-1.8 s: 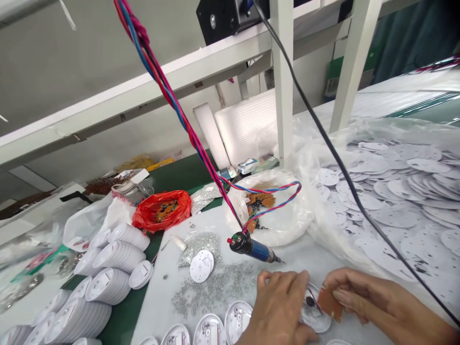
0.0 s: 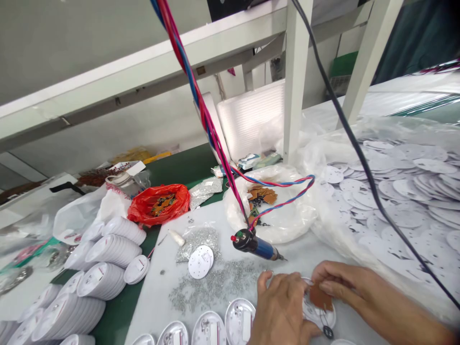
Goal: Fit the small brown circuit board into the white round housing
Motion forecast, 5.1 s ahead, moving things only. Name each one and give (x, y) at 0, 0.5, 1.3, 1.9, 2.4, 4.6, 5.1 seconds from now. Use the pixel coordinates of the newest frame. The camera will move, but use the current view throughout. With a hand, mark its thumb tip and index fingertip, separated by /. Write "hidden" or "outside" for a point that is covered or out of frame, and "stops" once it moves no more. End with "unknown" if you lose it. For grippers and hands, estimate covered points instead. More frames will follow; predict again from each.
white round housing: (318, 307) (318, 309) (321, 308) (323, 310) (322, 310) hidden (301, 294)
left hand: (314, 331)/(314, 290) (311, 332)/(308, 288) (321, 325)/(310, 297) (322, 323)/(316, 292) (317, 316)/(309, 299) outside/(282, 290) (282, 326)/(281, 303)
right hand: (313, 279)/(320, 300) (309, 280)/(318, 303) (309, 275)/(310, 296) unknown

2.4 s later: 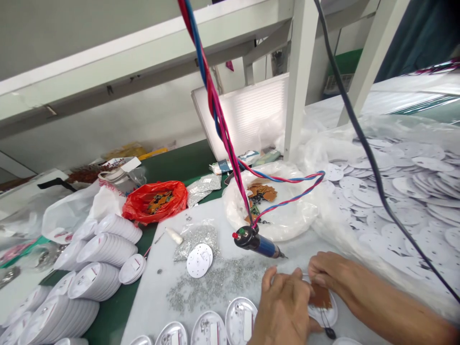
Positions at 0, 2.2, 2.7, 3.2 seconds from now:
white round housing: (321, 306) hidden (302, 292) (302, 292)
left hand: (316, 313)/(308, 296) outside/(282, 288) (284, 324)/(282, 301) outside/(273, 295)
right hand: (309, 272)/(325, 297) (287, 309)/(289, 323) unknown

